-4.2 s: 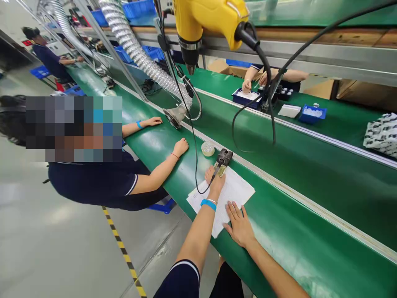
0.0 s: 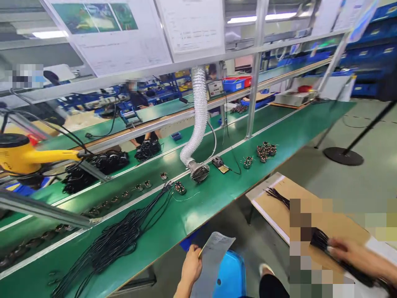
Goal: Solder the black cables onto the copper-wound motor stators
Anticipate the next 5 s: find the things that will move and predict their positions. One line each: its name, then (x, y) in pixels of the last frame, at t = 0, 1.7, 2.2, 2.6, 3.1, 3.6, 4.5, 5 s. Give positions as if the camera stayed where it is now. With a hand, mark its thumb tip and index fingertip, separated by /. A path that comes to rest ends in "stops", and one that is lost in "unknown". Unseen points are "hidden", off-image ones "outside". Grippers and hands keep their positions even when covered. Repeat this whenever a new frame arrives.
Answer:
white printed paper forms: (212, 263) (213, 244) (189, 251) (166, 258) (173, 242) (177, 241) (191, 236) (192, 229)
black ballpoint pen: hidden hidden hidden hidden (164, 215) (172, 201) (181, 199) (171, 206)
left hand: (199, 258)/(202, 257) (205, 235)/(206, 230) unknown

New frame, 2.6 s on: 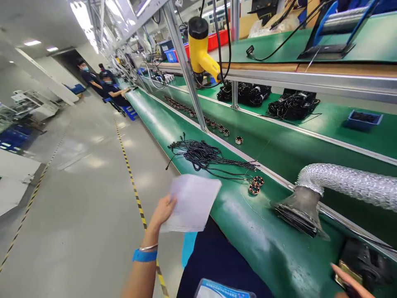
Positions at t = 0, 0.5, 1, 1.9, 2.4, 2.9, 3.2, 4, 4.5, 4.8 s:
white printed paper forms: (190, 204) (207, 195) (207, 199) (215, 211) (219, 208) stops
black ballpoint pen: hidden (220, 180) (233, 184) (242, 190) (227, 186) (227, 189) (224, 184) (223, 183) (227, 184) (228, 185)
left hand: (181, 197)/(183, 201) (202, 179)/(204, 180) (201, 180)/(204, 182) (202, 206)/(213, 204) (208, 201)/(216, 202) (214, 172)/(218, 174) (208, 183)/(211, 185) (202, 196)/(209, 198) (203, 196)/(209, 198) (204, 199)/(209, 198)

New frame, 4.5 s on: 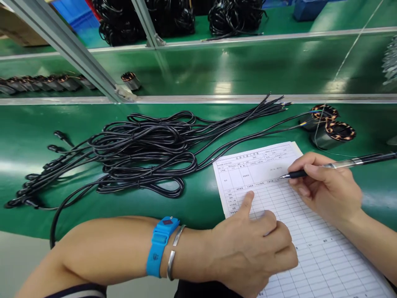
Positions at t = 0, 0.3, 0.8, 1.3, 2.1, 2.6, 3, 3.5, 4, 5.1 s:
black ballpoint pen: (339, 166) (345, 168) (314, 182) (311, 183) (318, 182) (347, 168) (349, 170) (338, 178) (337, 180) (345, 180)
left hand: (273, 264)/(286, 248) (283, 264)/(284, 244) (283, 259)/(289, 242) (283, 260)/(288, 244) (285, 262)/(290, 244) (284, 260)/(290, 239) (308, 252)/(312, 231) (304, 254)/(313, 230) stops
right hand: (296, 164)/(294, 170) (288, 172)/(285, 175) (263, 187)/(262, 189) (262, 188)/(262, 191) (265, 188)/(265, 191) (288, 172)/(291, 172) (291, 173)/(290, 174) (288, 182)/(284, 184) (289, 182)/(286, 185) (289, 181)/(290, 184)

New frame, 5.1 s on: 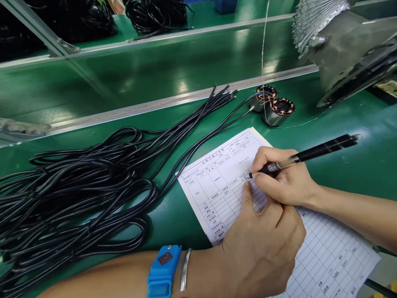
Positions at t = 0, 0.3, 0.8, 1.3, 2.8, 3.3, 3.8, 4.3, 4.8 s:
black ballpoint pen: (303, 156) (303, 157) (305, 157) (304, 154) (313, 147) (320, 141) (291, 150) (293, 154) (315, 149)
right hand: (259, 173)/(260, 176) (259, 175)/(261, 177) (261, 174)/(264, 177) (261, 172)/(264, 176) (270, 166)/(271, 169) (272, 164)/(274, 163) (264, 165)/(271, 160) (272, 168)/(272, 166) (274, 164)/(272, 168)

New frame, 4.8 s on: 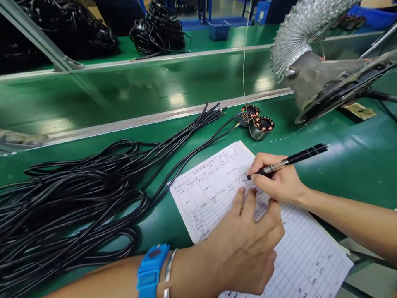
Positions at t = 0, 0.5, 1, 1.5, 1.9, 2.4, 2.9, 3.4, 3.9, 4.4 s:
black ballpoint pen: (287, 162) (287, 164) (292, 159) (279, 167) (254, 169) (255, 174) (255, 174) (257, 172) (270, 159) (273, 163)
left hand: (278, 253)/(276, 215) (277, 250)/(275, 213) (273, 256)/(270, 220) (249, 267)/(251, 230) (253, 263)/(252, 227) (256, 258)/(258, 229) (256, 261)/(258, 230) (256, 261)/(259, 230) (261, 255)/(258, 226) (268, 240)/(269, 212)
right hand: (255, 175)/(254, 179) (255, 176)/(254, 179) (255, 173)/(257, 177) (243, 177)/(244, 176) (225, 188)/(223, 190) (224, 192)/(222, 196) (224, 193)/(224, 197) (226, 191)/(225, 194) (236, 174)/(234, 175) (238, 179)/(237, 182)

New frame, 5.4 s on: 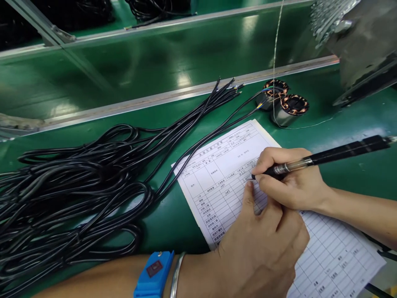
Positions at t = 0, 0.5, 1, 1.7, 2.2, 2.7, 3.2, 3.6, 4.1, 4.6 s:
black ballpoint pen: (321, 158) (320, 160) (323, 160) (323, 157) (324, 157) (324, 158) (324, 158) (324, 159) (329, 157) (333, 154)
right hand: (263, 175)/(264, 180) (263, 175)/(262, 181) (264, 175)/(262, 181) (264, 173)/(267, 178) (265, 173)/(267, 178) (265, 174)/(269, 180) (265, 174)/(269, 180) (266, 173)/(269, 180) (268, 173)/(270, 179) (269, 170)/(273, 176)

